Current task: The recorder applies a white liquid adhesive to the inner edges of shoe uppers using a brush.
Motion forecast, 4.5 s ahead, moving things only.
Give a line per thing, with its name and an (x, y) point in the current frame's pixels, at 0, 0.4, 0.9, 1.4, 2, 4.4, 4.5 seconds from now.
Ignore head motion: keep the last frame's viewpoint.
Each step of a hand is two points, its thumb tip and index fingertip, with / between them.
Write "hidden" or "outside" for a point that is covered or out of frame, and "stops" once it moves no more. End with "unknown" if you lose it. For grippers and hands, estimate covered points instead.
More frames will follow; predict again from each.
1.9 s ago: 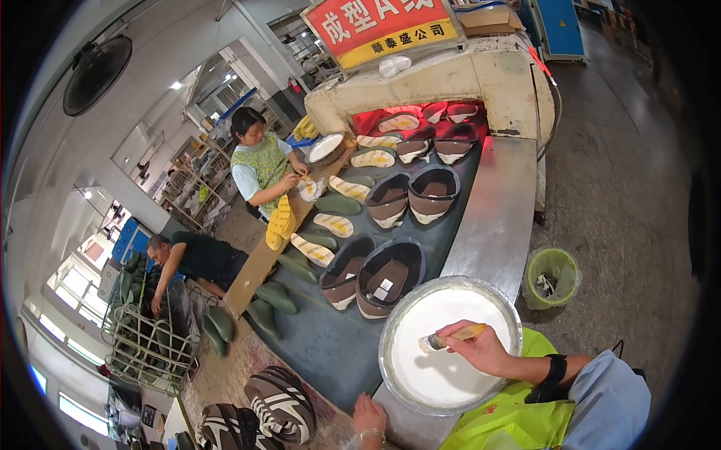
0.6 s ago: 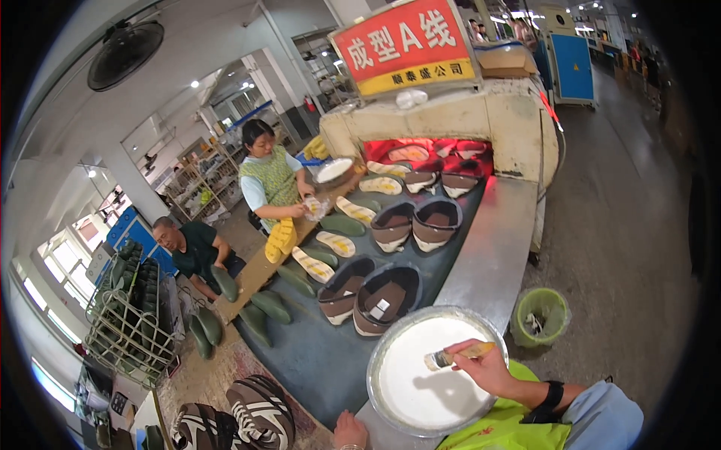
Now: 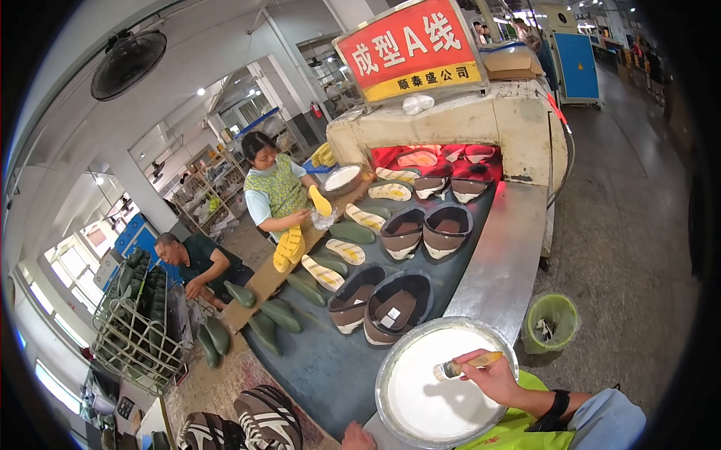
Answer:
wooden-handled glue brush: (469, 365) (477, 360) (502, 331) (519, 327) (522, 332) (494, 340) (497, 339)
brown shoe upper with white stripes: (267, 422) (267, 422) (267, 422) (272, 425) (260, 428) outside outside
left hand: (366, 433)/(357, 422) (370, 433)/(361, 423) (385, 418)/(376, 410) (301, 417)/(281, 398) outside/(237, 429) outside outside/(352, 449)
right hand: (464, 367)/(459, 363) (470, 362)/(465, 358) (503, 329)/(496, 324) (521, 323)/(514, 318) (522, 331)/(517, 326) (491, 342)/(486, 339) (495, 341)/(490, 338)

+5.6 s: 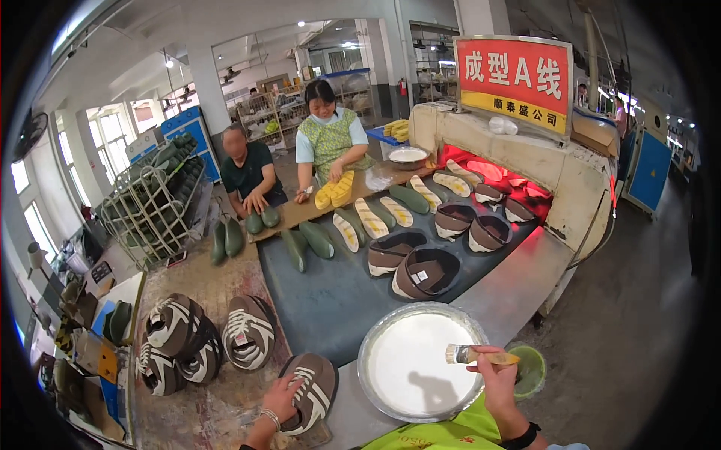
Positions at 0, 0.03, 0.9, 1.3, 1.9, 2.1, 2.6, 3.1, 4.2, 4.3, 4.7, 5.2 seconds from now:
wooden-handled glue brush: (482, 355) (483, 355) (478, 354) (457, 340) (450, 338) (443, 339) (458, 347) (456, 353) (448, 351) (453, 343) (461, 328) (449, 364)
brown shoe upper with white stripes: (306, 391) (307, 391) (307, 397) (290, 392) (379, 388) (401, 400) (375, 385) (365, 382) (355, 362) (370, 369) (388, 366) (391, 342)
left hand: (295, 404)/(304, 381) (295, 403)/(305, 380) (293, 405)/(309, 387) (295, 417)/(281, 403) (370, 395)/(370, 381) (384, 395)/(391, 381) (361, 379)/(368, 368) (354, 372)/(357, 358) (354, 389)/(350, 377) (362, 392)/(360, 386) (381, 389)/(379, 387) (379, 360)/(376, 363)
right hand: (481, 355)/(479, 349) (482, 354)/(480, 348) (478, 353)/(475, 349) (455, 341)/(452, 338) (446, 340)/(442, 339) (438, 343)/(434, 341) (454, 353)/(452, 349) (451, 358)/(450, 354) (444, 352)/(445, 349) (447, 345)/(450, 340) (455, 328)/(454, 324) (444, 364)/(443, 358)

